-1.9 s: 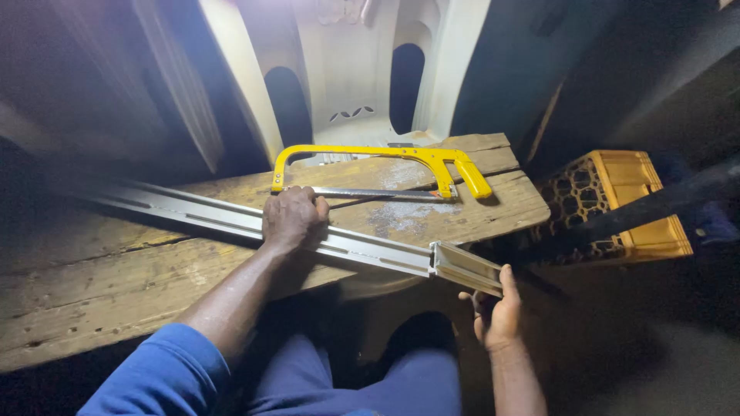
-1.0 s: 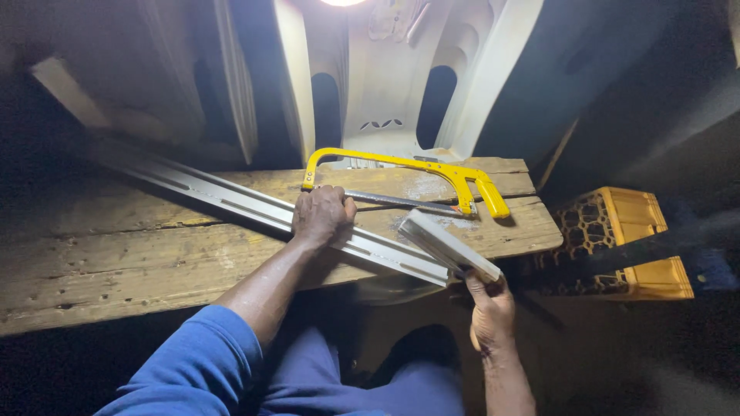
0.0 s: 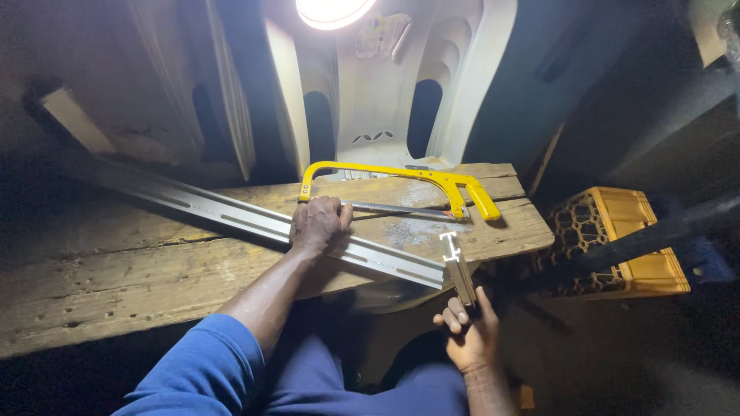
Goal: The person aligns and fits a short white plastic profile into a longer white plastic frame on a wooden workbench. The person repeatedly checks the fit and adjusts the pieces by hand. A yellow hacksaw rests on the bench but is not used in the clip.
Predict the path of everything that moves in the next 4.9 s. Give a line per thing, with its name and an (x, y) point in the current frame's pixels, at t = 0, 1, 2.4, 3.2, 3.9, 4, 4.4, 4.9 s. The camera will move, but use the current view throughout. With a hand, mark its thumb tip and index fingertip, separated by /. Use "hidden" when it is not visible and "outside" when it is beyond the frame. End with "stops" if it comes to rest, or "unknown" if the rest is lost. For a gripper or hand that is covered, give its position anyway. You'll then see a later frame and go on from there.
short white plastic profile: (458, 272) (400, 243) (442, 228) (438, 226) (443, 223) (445, 222) (416, 221) (405, 228)
left hand: (349, 205)/(336, 218) (380, 245)/(378, 229) (364, 220)/(371, 213) (366, 222)/(373, 216) (366, 224)/(372, 216) (367, 224)/(374, 216) (377, 235)/(374, 229) (368, 222)/(368, 227)
right hand: (479, 289)/(454, 281) (446, 237)/(441, 265) (465, 217)/(476, 215) (450, 214)/(462, 211) (423, 246)/(436, 244) (423, 247)/(437, 244) (388, 230)/(398, 226) (426, 230)/(455, 228)

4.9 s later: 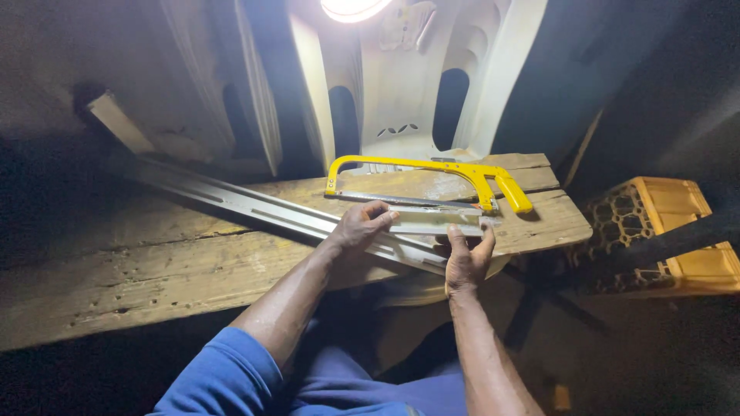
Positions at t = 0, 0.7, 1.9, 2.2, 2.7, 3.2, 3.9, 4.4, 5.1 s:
short white plastic profile: (432, 221) (415, 221) (412, 226) (412, 226) (412, 226) (413, 227) (414, 226) (412, 223) (412, 217)
left hand: (395, 214)/(395, 220) (381, 209)/(389, 200) (387, 217)/(388, 202) (389, 218)/(389, 204) (387, 219)/(388, 206) (389, 219)/(389, 206) (383, 214)/(390, 204) (379, 190)/(387, 203) (375, 193)/(387, 203)
right hand: (455, 223)/(485, 220) (452, 223)/(461, 229) (431, 224)/(456, 230) (436, 222)/(457, 232) (436, 223)/(455, 232) (444, 226)/(455, 233) (434, 234)/(460, 218) (424, 236)/(448, 229) (452, 220)/(446, 238)

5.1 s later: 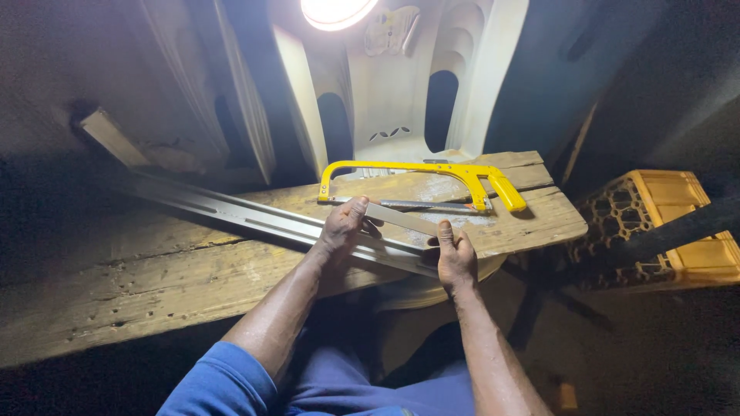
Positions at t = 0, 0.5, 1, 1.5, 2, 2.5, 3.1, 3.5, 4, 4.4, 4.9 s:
left hand: (365, 198)/(378, 206) (366, 202)/(378, 203) (371, 198)/(380, 208) (371, 201)/(377, 198) (365, 230)/(376, 198) (378, 220)/(379, 199) (375, 220)/(377, 206) (371, 224)/(376, 208) (368, 233)/(377, 214) stops
right hand: (444, 221)/(439, 239) (448, 219)/(441, 230) (448, 220)/(441, 232) (442, 223)/(442, 228) (427, 242)/(453, 219) (426, 247)/(445, 230) (425, 245)/(441, 235) (420, 249)/(439, 230) (418, 249)/(445, 223) (418, 250)/(443, 224) (415, 252)/(438, 227)

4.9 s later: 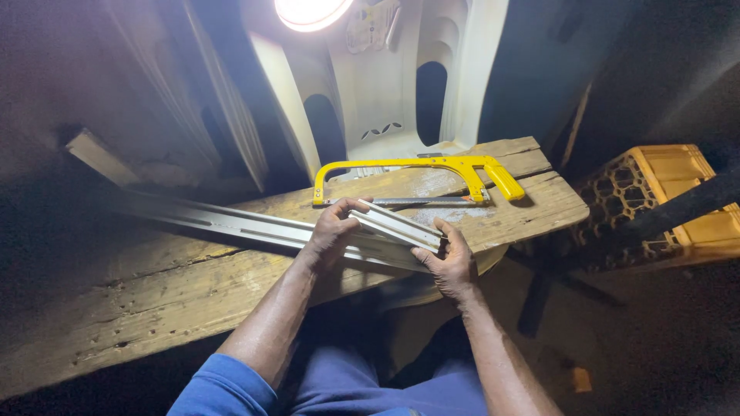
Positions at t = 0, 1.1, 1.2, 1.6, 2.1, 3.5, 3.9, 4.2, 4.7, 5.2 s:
short white plastic profile: (397, 226) (403, 225) (407, 227) (415, 235) (418, 236) (403, 233) stops
left hand: (362, 233)/(371, 212) (379, 231)/(381, 200) (384, 233)/(384, 207) (396, 239)/(393, 214) (397, 246)/(396, 219) (398, 241)/(394, 229) stops
right hand: (413, 249)/(436, 221) (416, 246)/(434, 222) (415, 244)/(438, 220) (416, 248)/(437, 221) (414, 236)/(418, 233) (405, 240)/(410, 227) stops

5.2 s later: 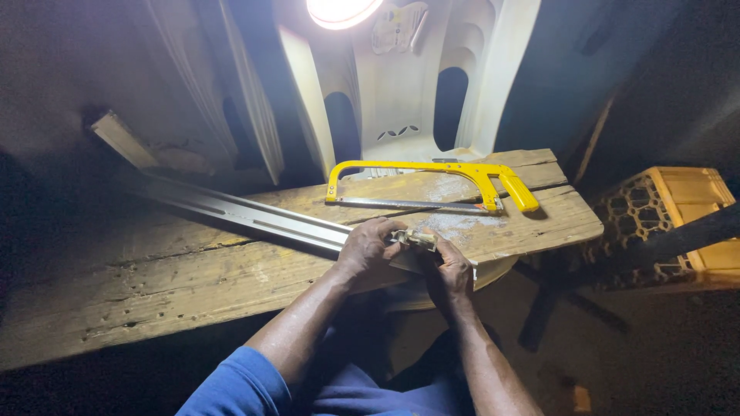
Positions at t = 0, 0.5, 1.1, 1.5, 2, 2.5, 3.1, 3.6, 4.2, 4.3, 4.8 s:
short white plastic profile: (419, 240) (420, 241) (419, 241) (420, 242) (419, 241) (421, 231) (431, 218) (425, 223) (437, 227) (445, 231) (432, 294)
long white slotted plastic frame: (280, 223) (280, 223) (280, 223) (280, 223) (280, 223) (280, 223) (280, 223) (280, 223) (281, 222) (282, 223) (296, 228)
left hand: (405, 245)/(407, 228) (406, 243)/(407, 228) (405, 244)/(406, 228) (405, 244)/(407, 228) (404, 243)/(407, 228) (413, 244)/(409, 230) (417, 237)/(416, 234) (412, 242)/(407, 239) (395, 271)/(401, 238) (394, 272)/(395, 240) (413, 263)/(412, 235)
right hand: (417, 245)/(423, 229) (417, 245)/(423, 230) (417, 244)/(424, 230) (417, 246)/(425, 230) (417, 245)/(425, 229) (422, 244)/(428, 228) (428, 241)/(434, 236) (429, 238)/(434, 233) (446, 237)/(450, 229) (452, 240)/(453, 232) (446, 304)/(441, 296)

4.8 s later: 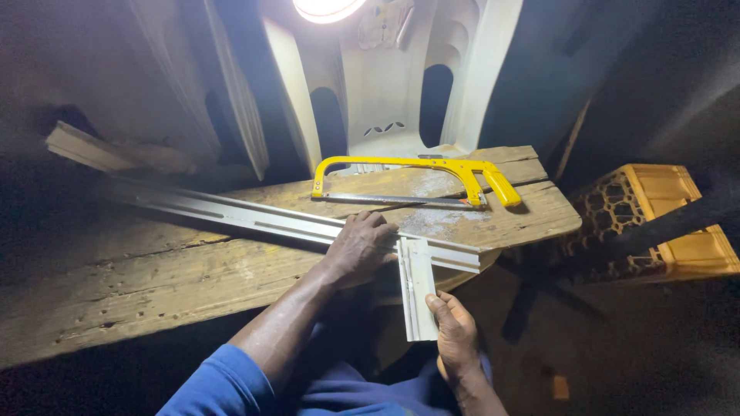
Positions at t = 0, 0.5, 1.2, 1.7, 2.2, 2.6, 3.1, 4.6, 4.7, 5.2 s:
right hand: (431, 298)/(426, 291) (422, 302)/(422, 296) (419, 297)/(419, 292) (420, 297)/(421, 291) (422, 294)/(423, 289) (423, 292)/(423, 290) (425, 295)/(425, 291) (417, 293)/(425, 272) stops

